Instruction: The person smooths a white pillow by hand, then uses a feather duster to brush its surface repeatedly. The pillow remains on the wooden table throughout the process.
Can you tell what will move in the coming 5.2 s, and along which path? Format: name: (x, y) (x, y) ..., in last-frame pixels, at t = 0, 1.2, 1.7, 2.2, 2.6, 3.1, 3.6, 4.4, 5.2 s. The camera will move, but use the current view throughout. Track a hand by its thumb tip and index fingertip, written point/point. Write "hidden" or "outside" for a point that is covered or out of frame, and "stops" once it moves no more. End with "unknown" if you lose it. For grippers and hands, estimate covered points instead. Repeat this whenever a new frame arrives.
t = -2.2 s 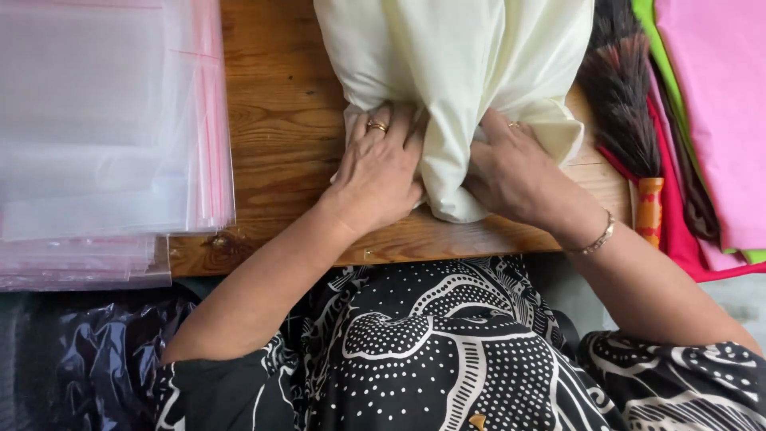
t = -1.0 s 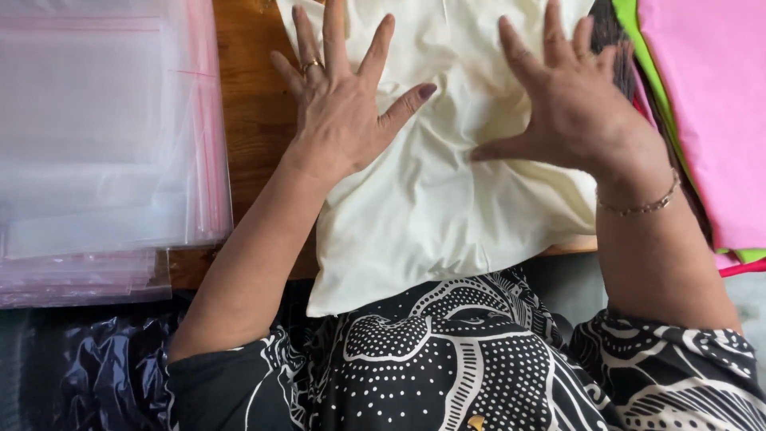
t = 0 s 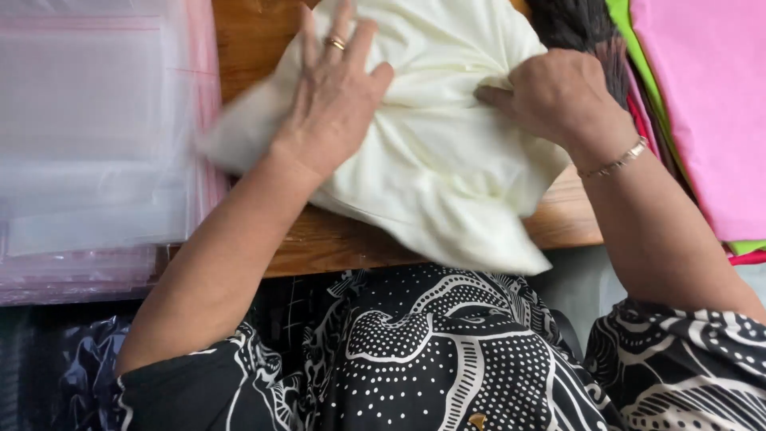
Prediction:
white pillow: (413, 114) (438, 150) (436, 142) (430, 146) (420, 152) (424, 153) (430, 152) (438, 145) (456, 116)
left hand: (369, 87)/(378, 83) (433, 113)/(403, 53) (439, 127)/(410, 69) (427, 110)/(391, 43) (378, 96)/(363, 47) (396, 109)/(382, 58) (401, 105)/(392, 67) (404, 97)/(380, 45) (389, 79)/(337, 19)
right hand: (485, 98)/(533, 102) (494, 102)/(504, 81) (472, 81)/(476, 57) (426, 100)/(426, 49) (425, 107)/(402, 79) (427, 94)/(439, 93) (442, 81)/(455, 61) (475, 62)/(493, 42) (501, 89)/(492, 61)

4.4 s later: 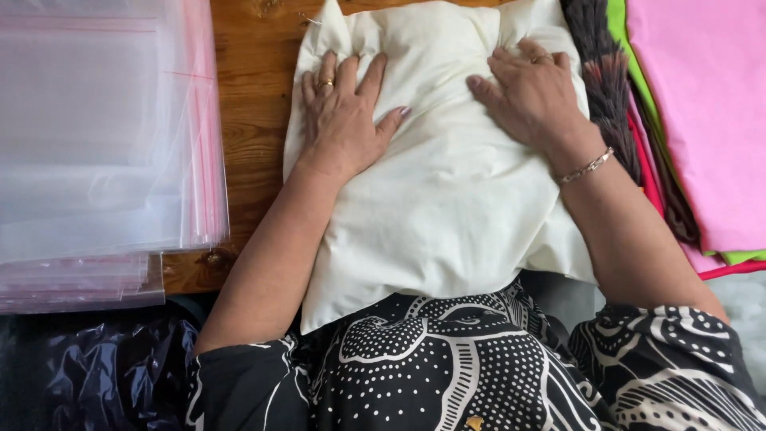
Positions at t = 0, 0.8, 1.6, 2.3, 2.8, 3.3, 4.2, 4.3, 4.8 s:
white pillow: (437, 153) (456, 126) (442, 113) (438, 118) (442, 121) (442, 118) (408, 135) (410, 135) (404, 138)
feather duster with orange handle: (610, 110) (610, 110) (610, 110) (660, 95) (592, 74) (545, 85) (522, 110) (515, 125) (532, 124)
left hand: (404, 106)/(379, 53) (389, 89)/(338, 28) (391, 195)/(383, 139) (490, 184)/(471, 121) (475, 188)/(474, 118) (475, 193)/(473, 125) (511, 153)/(453, 138) (508, 170)/(456, 131) (437, 182)/(459, 175)
right hand: (474, 71)/(491, 51) (501, 99)/(492, 71) (548, 123)/(545, 103) (649, 93)/(649, 93) (610, 92)/(596, 48) (564, 106)/(544, 72) (550, 126)/(534, 92) (547, 121)/(524, 94) (567, 121)/(545, 98)

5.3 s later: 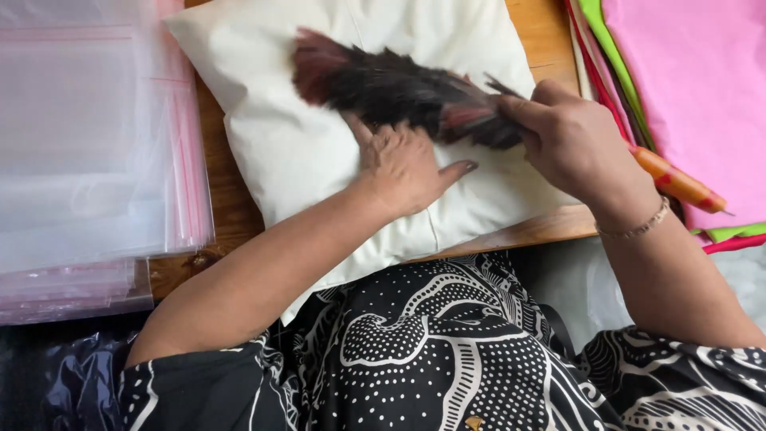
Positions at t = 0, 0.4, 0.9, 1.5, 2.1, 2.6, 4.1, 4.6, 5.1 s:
white pillow: (377, 129) (406, 120) (401, 122) (403, 122) (403, 124) (386, 144) (413, 128) (399, 121) (396, 113)
feather duster with orange handle: (497, 122) (528, 94) (530, 75) (492, 114) (590, 41) (617, 57) (575, 61) (569, 52) (534, 101)
left hand: (471, 158)/(419, 111) (412, 185)/(435, 156) (447, 187)/(420, 113) (457, 190)/(424, 130) (507, 134)/(423, 64) (401, 143)/(428, 158) (454, 215)/(447, 156) (392, 186)/(411, 167) (415, 104)/(366, 45)
right hand: (530, 119)/(509, 95) (543, 107)/(528, 84) (546, 92)/(526, 65) (515, 120)/(497, 97) (607, 44)/(597, 13) (637, 61)/(623, 22) (608, 74)/(583, 49) (589, 70)/(570, 44) (564, 121)/(542, 87)

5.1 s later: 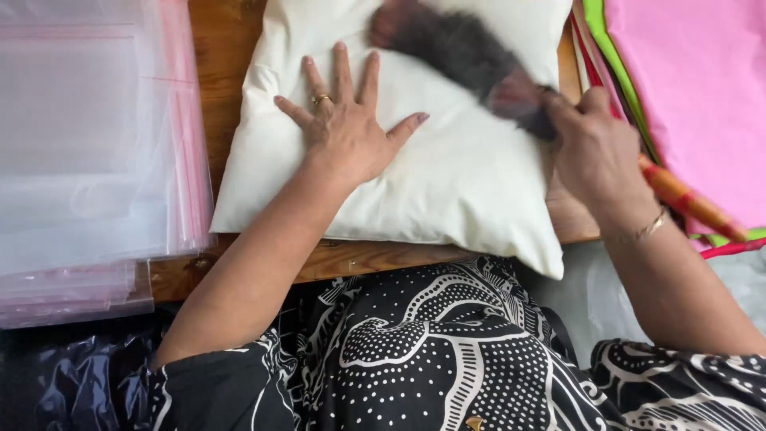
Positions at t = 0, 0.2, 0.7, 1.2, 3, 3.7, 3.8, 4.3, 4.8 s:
white pillow: (401, 120) (403, 117) (419, 120) (414, 124) (423, 121) (410, 109) (408, 104) (453, 149) (449, 143)
feather duster with orange handle: (536, 110) (596, 82) (530, 56) (455, 71) (519, 109) (607, 57) (618, 54) (675, 67) (577, 98)
left hand: (421, 111)/(372, 52) (430, 119)/(369, 64) (461, 150)/(422, 70) (459, 159)/(429, 87) (421, 122)/(359, 108) (441, 150)/(441, 73) (431, 135)/(444, 79) (404, 151)/(436, 134) (459, 227)/(448, 148)
right hand: (565, 130)/(544, 97) (623, 99)/(606, 72) (558, 67)/(539, 50) (477, 74)/(452, 55) (543, 125)/(520, 102) (633, 60)/(621, 36) (646, 56)/(639, 25) (702, 71)/(696, 21) (600, 115)/(583, 85)

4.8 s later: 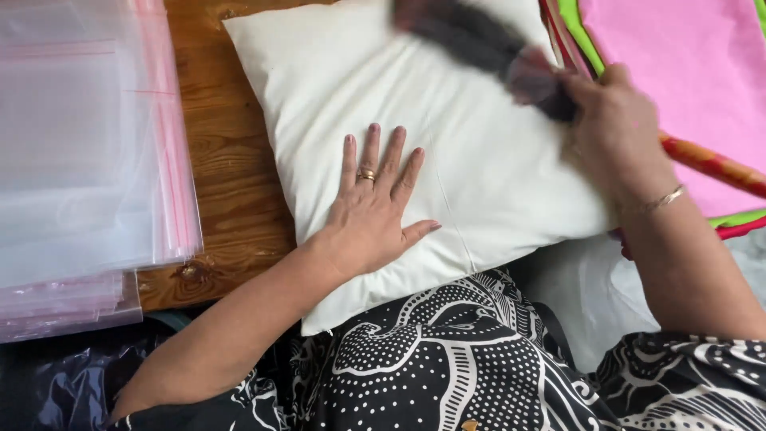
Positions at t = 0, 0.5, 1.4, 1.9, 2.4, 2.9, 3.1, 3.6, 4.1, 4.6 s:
white pillow: (425, 144) (429, 137) (397, 118) (402, 117) (402, 119) (401, 122) (396, 115) (402, 115) (403, 118) (399, 109)
feather duster with orange handle: (553, 93) (438, 168) (570, 52) (593, 66) (516, 76) (465, 129) (558, 74) (539, 70) (458, 31) (537, 89)
left hand: (440, 227)/(424, 149) (436, 229)/(440, 158) (378, 99)/(356, 95) (372, 70)/(339, 26) (369, 80)/(333, 38) (362, 82)/(334, 54) (360, 77)/(324, 40) (369, 76)/(329, 32) (396, 91)/(364, 47) (385, 83)/(349, 41)
right hand: (576, 109)/(558, 80) (473, 172)/(439, 135) (597, 64)/(576, 17) (625, 77)/(611, 35) (542, 89)/(520, 53) (496, 143)/(467, 105) (574, 99)/(563, 54) (555, 87)/(539, 41) (473, 48)/(451, 13) (564, 113)/(549, 75)

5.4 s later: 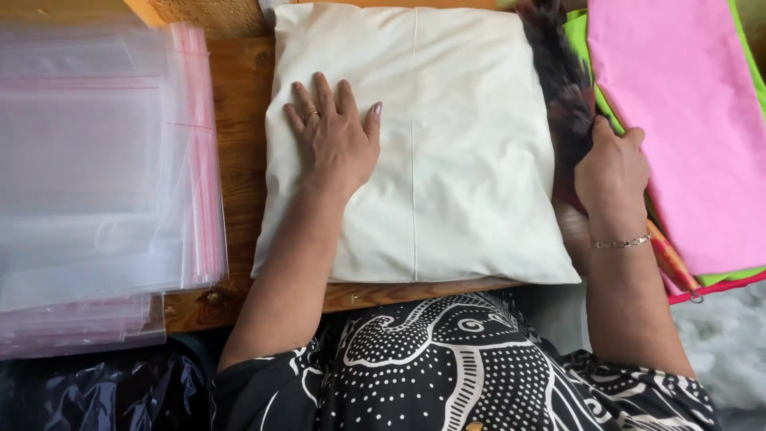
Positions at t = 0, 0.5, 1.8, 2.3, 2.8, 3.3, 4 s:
white pillow: (414, 146) (414, 145) (501, 150) (456, 166) (438, 164) stops
feather duster with orange handle: (584, 138) (585, 139) (585, 139) (585, 139) (585, 139) (585, 137) (514, 158)
left hand: (380, 105)/(343, 79) (411, 115)/(375, 81) (450, 53)/(474, 37) (364, 97)/(364, 85) (333, 170)/(313, 83) (347, 200)/(331, 122) (467, 249)/(447, 177)
right hand: (604, 155)/(599, 119) (496, 157)/(531, 163) (515, 124)/(506, 109) (594, 83)/(599, 77) (565, 130)/(570, 120) (603, 152)/(601, 140) (533, 162)/(517, 133)

